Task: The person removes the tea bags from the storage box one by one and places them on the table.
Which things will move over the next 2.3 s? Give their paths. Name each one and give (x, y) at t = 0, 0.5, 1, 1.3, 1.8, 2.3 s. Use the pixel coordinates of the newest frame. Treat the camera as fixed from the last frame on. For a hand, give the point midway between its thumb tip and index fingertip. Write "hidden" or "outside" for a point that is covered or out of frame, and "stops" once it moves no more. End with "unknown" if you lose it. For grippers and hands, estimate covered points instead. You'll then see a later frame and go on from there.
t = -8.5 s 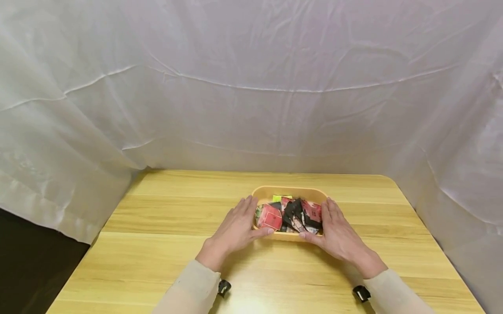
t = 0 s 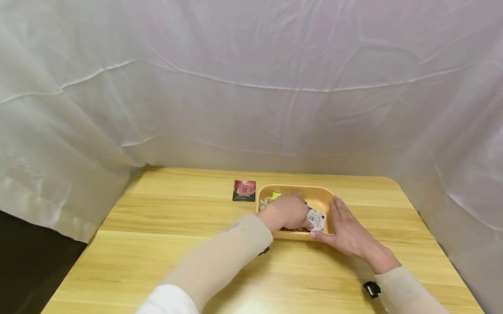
white and black tea bag: (315, 220) (320, 223) (308, 219) (301, 217) (300, 208) (297, 201)
left hand: (308, 223) (319, 222) (310, 214) (302, 216) (300, 216) (299, 213)

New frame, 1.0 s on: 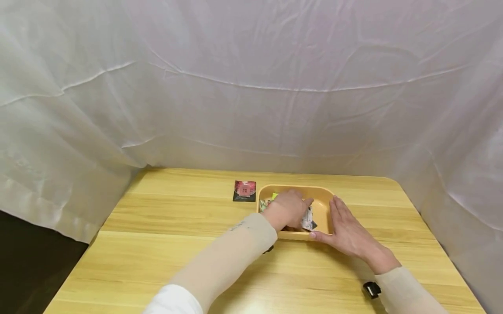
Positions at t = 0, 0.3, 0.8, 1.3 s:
white and black tea bag: (308, 219) (301, 217) (300, 208) (297, 201)
left hand: (310, 214) (302, 216) (300, 216) (299, 214)

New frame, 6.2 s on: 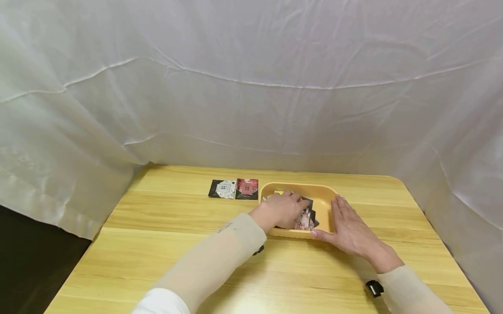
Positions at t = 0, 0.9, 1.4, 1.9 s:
left hand: (305, 211) (304, 209) (300, 210) (297, 204)

